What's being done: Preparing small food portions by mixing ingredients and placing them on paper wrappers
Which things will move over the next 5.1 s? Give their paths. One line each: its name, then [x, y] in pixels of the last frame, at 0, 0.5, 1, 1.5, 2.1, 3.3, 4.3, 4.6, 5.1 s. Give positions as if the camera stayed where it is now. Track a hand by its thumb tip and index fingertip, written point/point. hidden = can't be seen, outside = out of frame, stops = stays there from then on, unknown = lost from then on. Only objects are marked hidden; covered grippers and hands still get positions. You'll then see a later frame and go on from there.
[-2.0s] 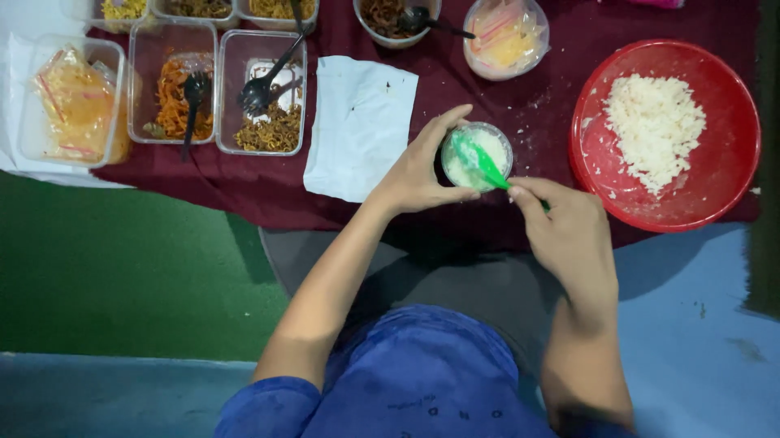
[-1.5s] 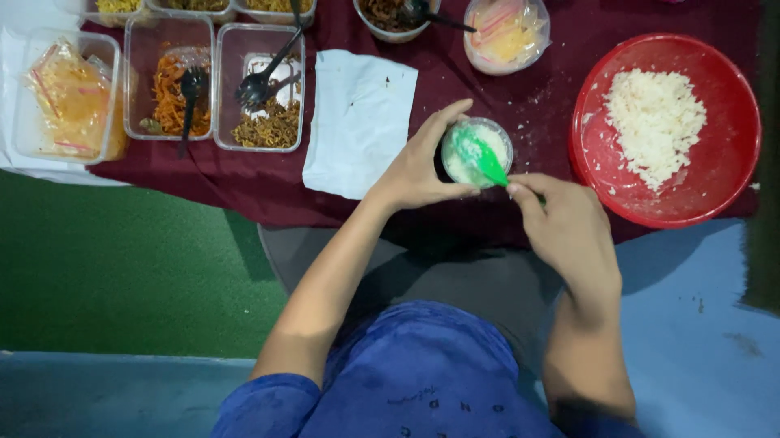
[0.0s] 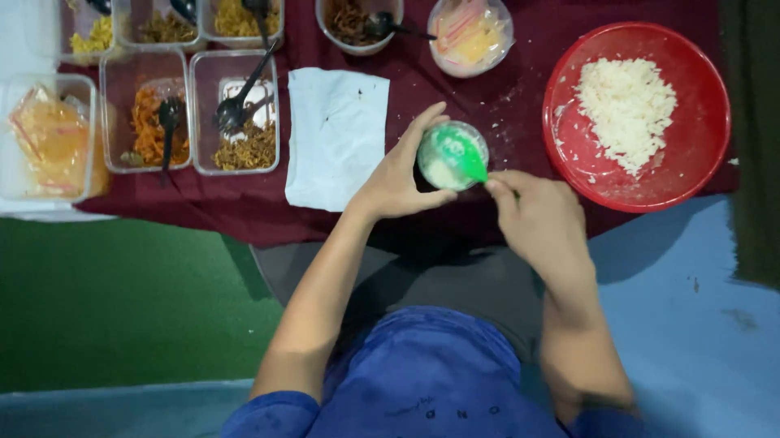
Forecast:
left hand: [458, 198]/[444, 102] [460, 204]/[444, 104] [456, 197]/[435, 100] [451, 195]/[431, 96] [452, 191]/[425, 95] stops
right hand: [497, 179]/[490, 179] [497, 177]/[486, 174] [490, 186]/[477, 185] stops

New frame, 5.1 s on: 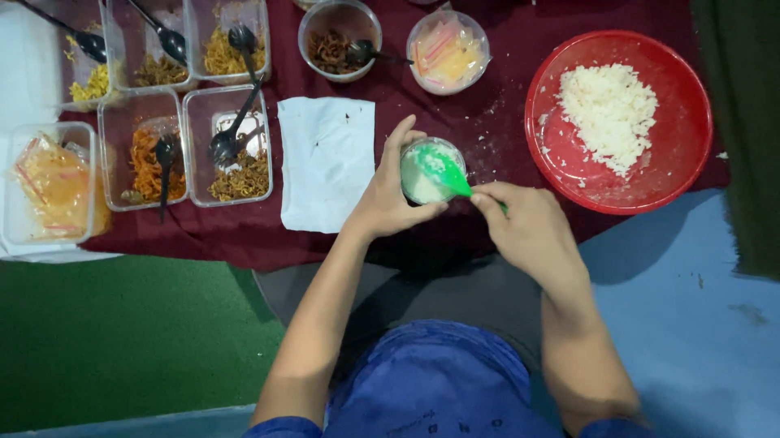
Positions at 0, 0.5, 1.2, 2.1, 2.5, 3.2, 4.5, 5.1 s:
green plastic rice spoon: [457, 181] [455, 187] [459, 181] [459, 183] [451, 193] [468, 181] [655, 153] [655, 153]
small clear cup of rice: [433, 172] [431, 170] [431, 171] [430, 171] [431, 171] [430, 170] [519, 154] [520, 151]
red bowl of rice: [618, 122] [618, 122] [618, 122] [618, 122] [618, 122] [618, 122] [680, 109] [635, 127]
left hand: [447, 208]/[410, 118] [447, 206]/[412, 118] [444, 206]/[413, 118] [444, 206]/[411, 118] [449, 209]/[411, 118] [448, 208]/[405, 116] [526, 190]/[520, 110] [401, 232]/[391, 205]
right hand: [481, 193]/[471, 192] [480, 197]/[468, 192] [483, 192]/[473, 189] [482, 194]/[471, 190] [476, 203]/[461, 200] [491, 194]/[489, 192] [621, 190]/[627, 181] [474, 223]/[480, 222]

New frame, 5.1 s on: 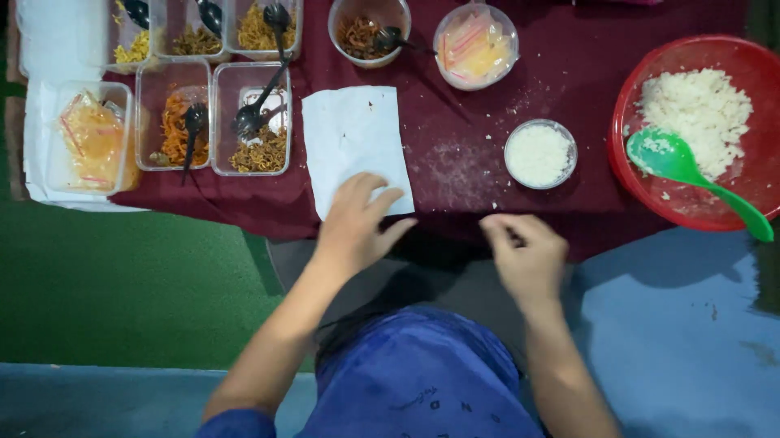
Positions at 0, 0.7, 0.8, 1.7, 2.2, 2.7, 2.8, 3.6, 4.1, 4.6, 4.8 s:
white paper wrapper: [356, 151] [384, 167] [389, 172] [423, 153] [427, 152] [424, 155] [421, 155] stops
clear tub of orange shredded food: [173, 116] [173, 116] [173, 116] [173, 116] [173, 116] [173, 116] [173, 116] [181, 125] [187, 129] [413, 170] [423, 166]
black plastic spork: [193, 135] [193, 135] [193, 135] [193, 135] [193, 135] [193, 135] [193, 135] [191, 138] [187, 155] [387, 178] [402, 177]
left hand: [409, 220]/[402, 192] [402, 241]/[408, 234] [405, 231]/[397, 216] [436, 207]/[432, 158] [401, 171]/[351, 121] [349, 184]/[341, 186] [312, 177]/[315, 187] [197, 163]/[192, 166] [185, 193]/[179, 198] [353, 191]/[354, 190] [370, 189]/[366, 188]
right hand: [483, 220]/[489, 220] [418, 202]/[437, 185] [434, 194]/[455, 173] [439, 169]/[438, 136] [436, 177]/[445, 141] [447, 173]/[446, 169] [440, 174]/[440, 171] [422, 189]/[424, 185] [452, 183]/[454, 177] [484, 174]/[480, 160] [487, 168]/[489, 150]

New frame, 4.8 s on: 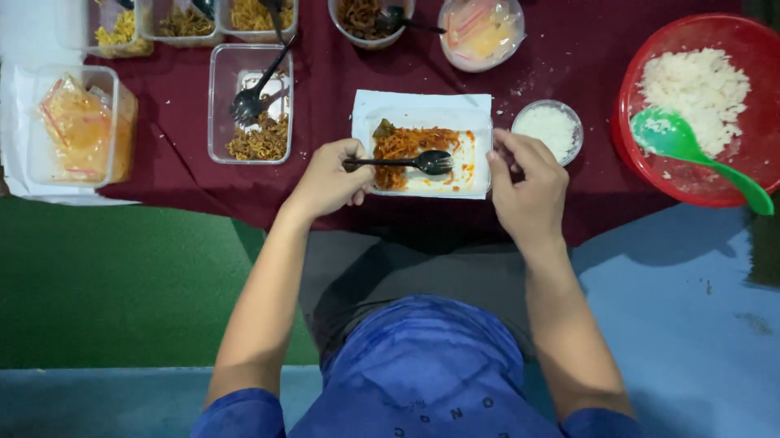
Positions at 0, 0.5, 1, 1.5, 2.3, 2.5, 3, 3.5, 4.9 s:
black plastic spoon: [406, 22] [406, 22] [406, 22] [416, 13] outside outside hidden hidden hidden
small clear zip bag: hidden hidden hidden [520, 35] [487, 79] [458, 151] [452, 227] [447, 208] [432, 218]
left hand: [373, 175]/[369, 175] [351, 171]/[338, 161] [379, 157]/[371, 157] [415, 19]/[411, 12] [441, 90]/[439, 76] [444, 162]/[446, 162] [427, 230]/[422, 221] [435, 228]/[432, 225] [416, 210]/[417, 214]
right hand: [493, 151]/[495, 131] [456, 112]/[458, 87] [500, 42]/outside [513, 31]/[505, 30] [510, 80]/[527, 62] [483, 154]/[497, 136] [458, 234]/[466, 209] [430, 230]/[437, 220] [457, 231]/[449, 230]

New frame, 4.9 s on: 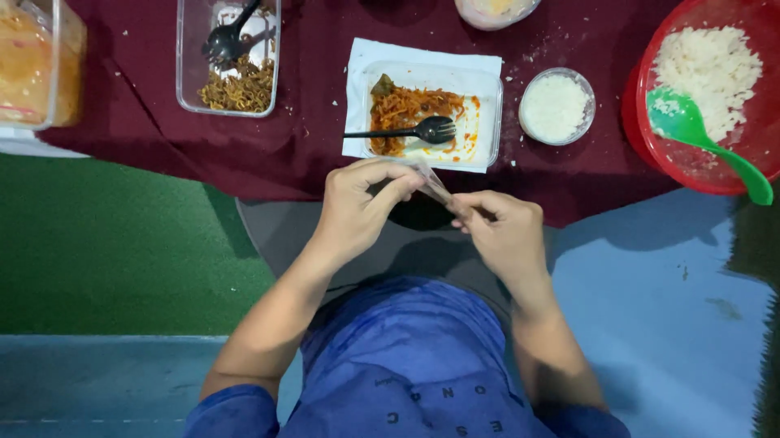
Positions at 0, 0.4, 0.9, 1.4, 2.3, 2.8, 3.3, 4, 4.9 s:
black plastic spork: [407, 133] [407, 133] [385, 135] [433, 110] [489, 114] [475, 131] [457, 138] [515, 130] [469, 126]
small clear zip bag: [435, 189] [439, 202] [406, 202] [374, 193] [387, 137] [389, 133] [391, 129] [421, 116] [389, 114]
left hand: [420, 178]/[421, 183] [445, 213]/[449, 215] [401, 224]/[399, 223] [367, 214]/[367, 216] [372, 149]/[374, 150] [377, 148]/[380, 147] [378, 145]/[381, 142] [414, 122]/[411, 128] [374, 123]/[375, 125]
right hand: [458, 204]/[451, 202] [450, 209]/[450, 195] [400, 155]/[395, 132] [436, 110]/[435, 101] [527, 117]/[519, 110] [515, 126]/[507, 121] [494, 138]/[488, 129] [585, 145]/[578, 137] [496, 131]/[490, 126]

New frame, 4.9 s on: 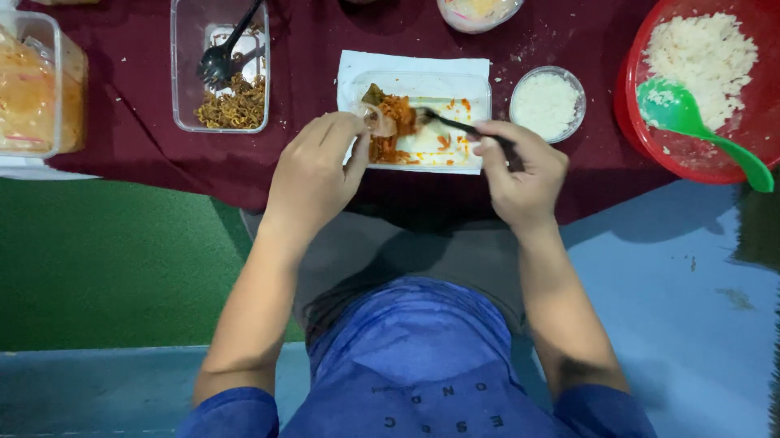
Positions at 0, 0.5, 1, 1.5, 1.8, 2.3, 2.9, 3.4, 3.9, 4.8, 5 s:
black plastic spork: [462, 127] [450, 132] [491, 120] [516, 128] [508, 120] [462, 134] [509, 136] [458, 141] [528, 118] [526, 123] [514, 126]
small clear zip bag: [377, 120] [371, 121] [383, 111] [428, 117] [422, 126] [424, 126] [384, 106] [382, 112] [417, 111] [419, 122] [422, 118]
left hand: [363, 131]/[363, 132] [358, 133]/[362, 136] [378, 124]/[378, 124] [404, 128]/[410, 140] [418, 145]/[421, 146] [429, 145]/[424, 143] [378, 118]/[378, 113] [375, 125]/[373, 125] [402, 120]/[407, 125] [419, 128]/[406, 133] [422, 127]/[415, 125]
right hand: [484, 131]/[478, 127] [482, 135]/[474, 128] [540, 130]/[537, 120] [580, 113]/[566, 113] [561, 97]/[547, 97] [471, 141]/[462, 135] [544, 131]/[536, 133] [494, 140]/[488, 132] [593, 126]/[583, 122] [567, 133]/[554, 132] [568, 131]/[557, 126]

